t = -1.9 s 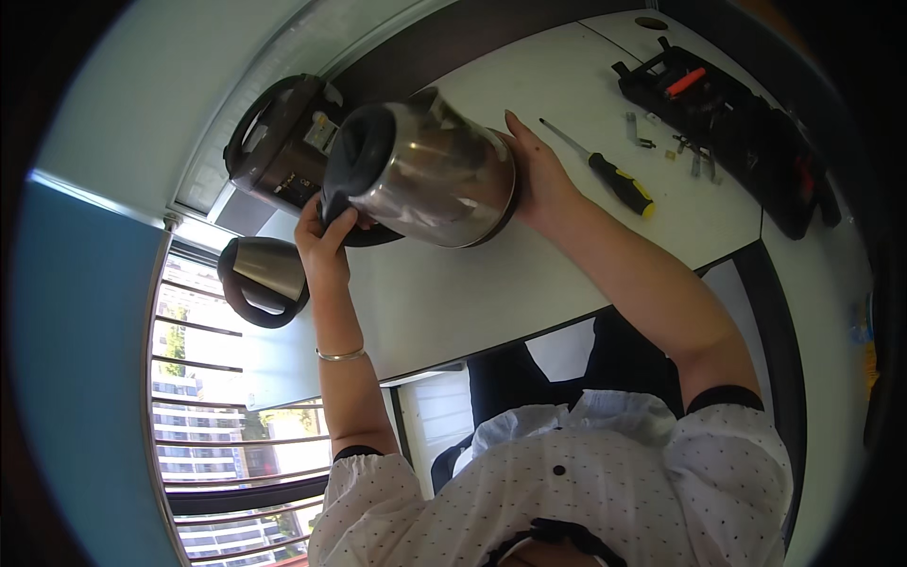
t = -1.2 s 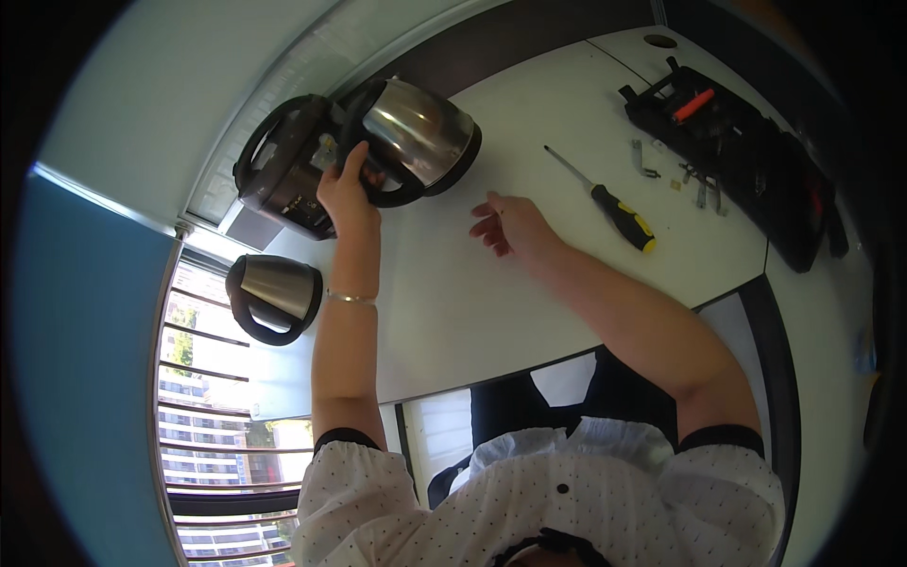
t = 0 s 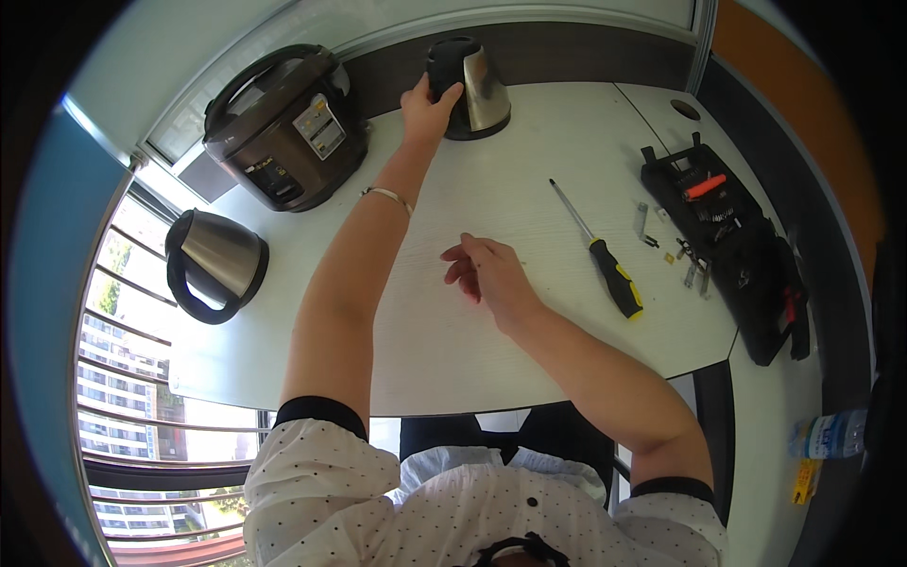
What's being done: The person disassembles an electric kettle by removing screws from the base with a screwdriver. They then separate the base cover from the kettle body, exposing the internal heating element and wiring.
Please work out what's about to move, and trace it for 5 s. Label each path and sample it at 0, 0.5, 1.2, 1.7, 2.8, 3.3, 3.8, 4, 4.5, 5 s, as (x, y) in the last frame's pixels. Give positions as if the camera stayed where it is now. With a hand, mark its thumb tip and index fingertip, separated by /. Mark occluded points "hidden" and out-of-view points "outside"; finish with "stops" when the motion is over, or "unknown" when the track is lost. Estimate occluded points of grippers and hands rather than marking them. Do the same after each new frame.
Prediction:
brushed steel kettle with black base: (217, 264) (217, 264) (214, 257) (212, 253) (347, 200) (450, 182) (464, 182) (467, 183) (462, 194) (452, 207)
left hand: (462, 87)/(440, 78) (399, 389)/(299, 12) outside (230, 278)/(169, 272) (249, 271)/(265, 273) (304, 215)/(334, 224) (322, 213)/(357, 211) (327, 217)/(365, 219) (319, 216)/(361, 225) (299, 209)/(348, 217)
right hand: (464, 236)/(445, 260) (470, 224)/(453, 252) (491, 216)/(479, 242) (490, 222)/(482, 244) (487, 209)/(478, 192) (514, 189)/(497, 181) (539, 172)/(506, 169) (541, 174)/(509, 172) (523, 184)/(497, 186) (481, 215)/(481, 233)

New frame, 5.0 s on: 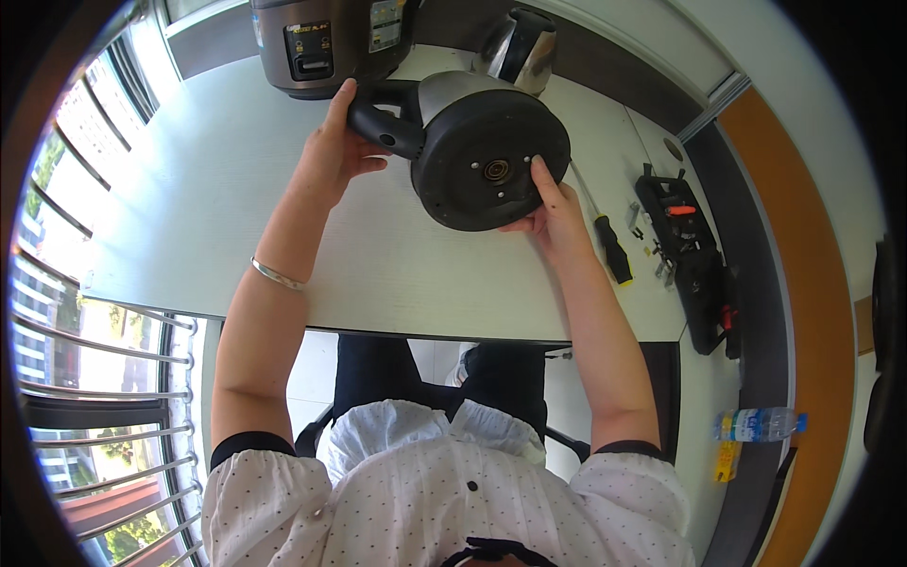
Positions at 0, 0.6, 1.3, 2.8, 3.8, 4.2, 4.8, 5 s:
brushed steel kettle with black base: (479, 145) (466, 147) (456, 144) (441, 145) (477, 139) stops
left hand: (349, 81)/(385, 112) (339, 81)/(377, 119) (338, 98)/(359, 125) (336, 125)/(347, 111) (450, 173)/(416, 95) (444, 159)/(410, 97) (459, 161)/(405, 104) (462, 159)/(408, 103)
right hand: (535, 158)/(507, 175) (511, 178)/(510, 185) (514, 168)/(524, 152) (505, 172)/(523, 153) (532, 155)/(539, 141) (539, 153)/(546, 135) (570, 149)/(563, 136) (566, 154)/(574, 146)

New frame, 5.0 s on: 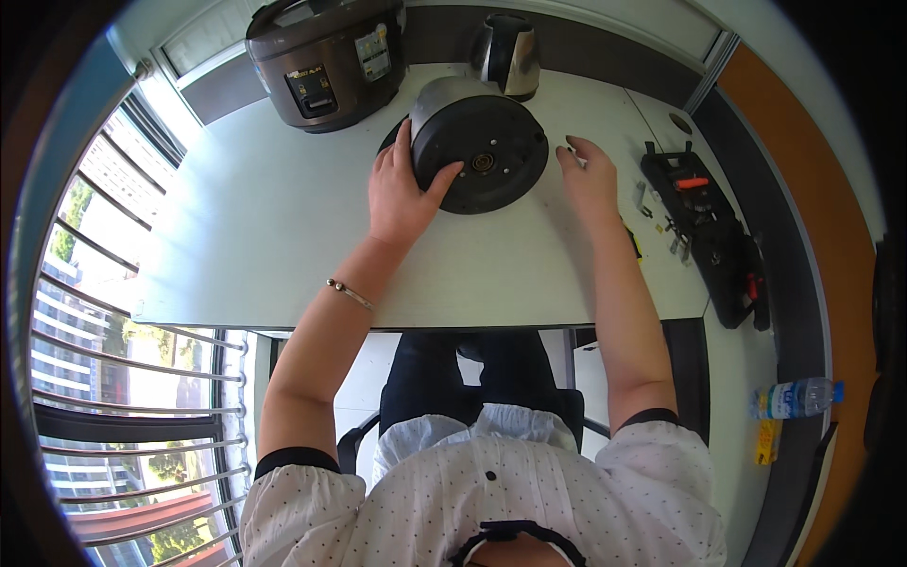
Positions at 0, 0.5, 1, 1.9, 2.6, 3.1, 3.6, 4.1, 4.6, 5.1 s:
black and yellow screwdriver: (629, 238) (600, 196) (602, 187) (552, 241) (566, 210) (666, 153) (689, 150) (684, 146) (663, 143) (626, 180)
left hand: (459, 166)/(403, 124) (464, 154)/(413, 93) (466, 166)/(452, 116) (481, 211)/(489, 191) (487, 200)/(485, 174) (476, 56)/(456, 43) (494, 57)/(467, 63) (512, 54)/(488, 55) (455, 79)/(443, 35) (461, 148)/(472, 112)
right hand: (559, 145)/(569, 136) (595, 184)/(594, 183) (581, 147)/(563, 145) (513, 210)/(505, 205) (568, 242)/(567, 206) (624, 148)/(630, 137) (601, 146)/(625, 138) (600, 144)/(625, 137) (600, 145)/(615, 136) (620, 189)/(631, 170)

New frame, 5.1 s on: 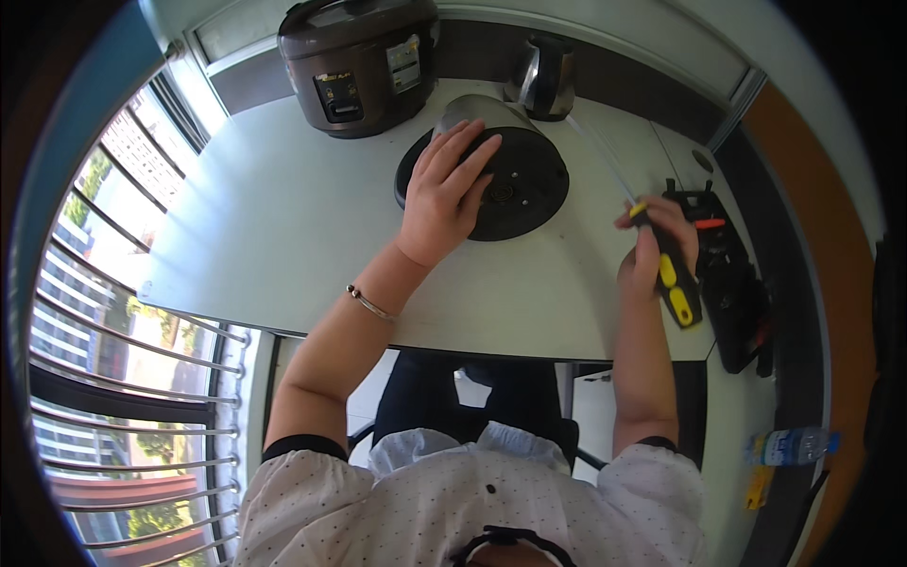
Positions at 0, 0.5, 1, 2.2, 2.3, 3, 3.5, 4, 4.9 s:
black and yellow screwdriver: (646, 227) (598, 271) (591, 266) (581, 268) (580, 267) (564, 275) (556, 277) (549, 277) (543, 280)
left hand: (485, 173)/(500, 138) (489, 162)/(502, 133) (488, 160)/(503, 130) (482, 164)/(499, 132) (479, 163)/(499, 133) (530, 232)/(551, 209) (523, 227)/(539, 208) stops
right hand: (639, 231)/(652, 213) (587, 277)/(603, 265) (579, 277)/(595, 261) (569, 276)/(584, 261) (567, 277)/(584, 260) (551, 281)/(563, 265) (528, 283)/(556, 266) (520, 288)/(538, 271) (513, 296)/(543, 281)

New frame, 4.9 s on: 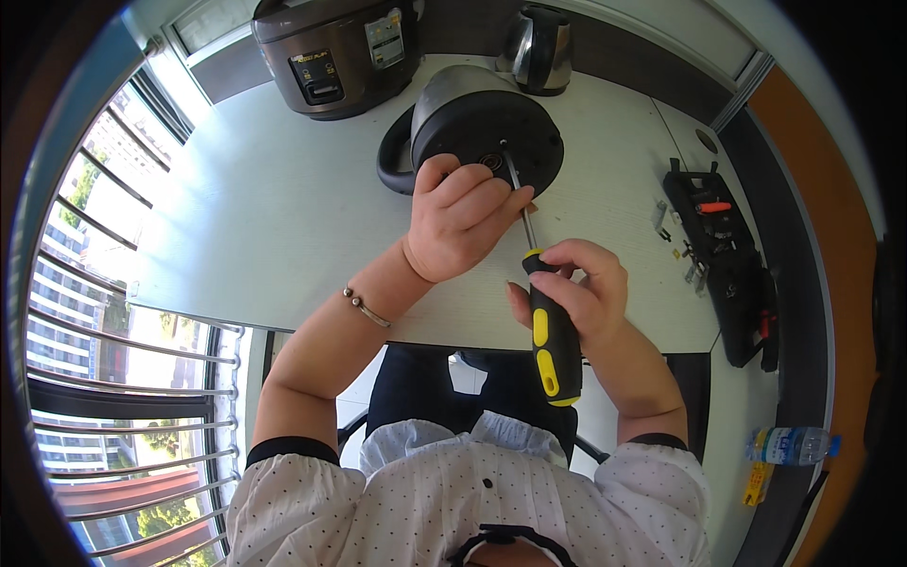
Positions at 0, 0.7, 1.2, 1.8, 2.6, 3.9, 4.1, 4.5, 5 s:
right hand: (503, 288)/(536, 273) (510, 286)/(542, 271) (512, 292)/(531, 273) (513, 294)/(531, 282) (518, 298)/(536, 287) (514, 304)/(537, 296) (515, 303)/(537, 294) (519, 297)/(538, 291) (510, 304)/(533, 295)

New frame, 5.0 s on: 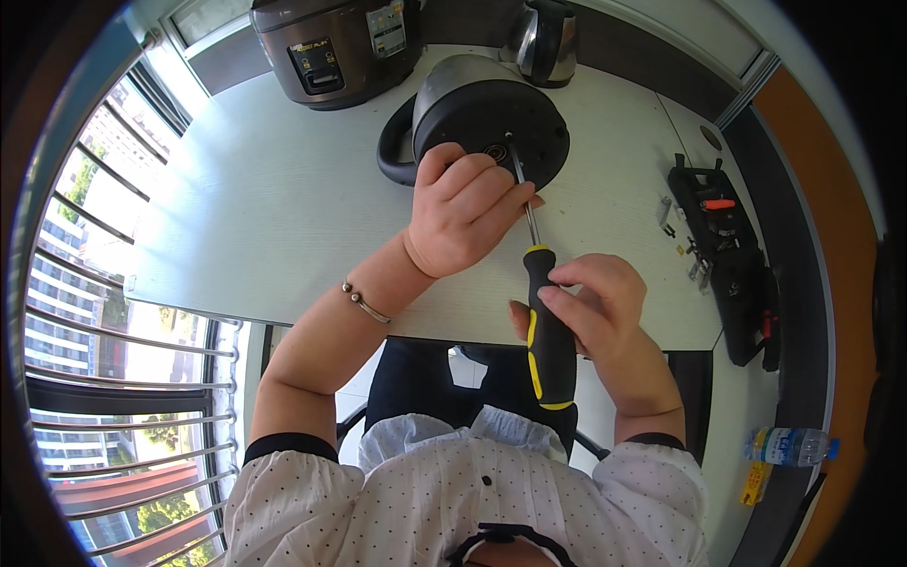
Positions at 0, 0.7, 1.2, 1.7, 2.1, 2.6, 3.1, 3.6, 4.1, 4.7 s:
right hand: (515, 299)/(539, 291) (516, 297)/(536, 293) (512, 296)/(534, 293) (510, 298)/(531, 292) (508, 301)/(531, 296) (508, 302)/(527, 296) (510, 304)/(524, 300) (510, 304)/(526, 299) (509, 310)/(525, 308) (514, 313)/(527, 307)

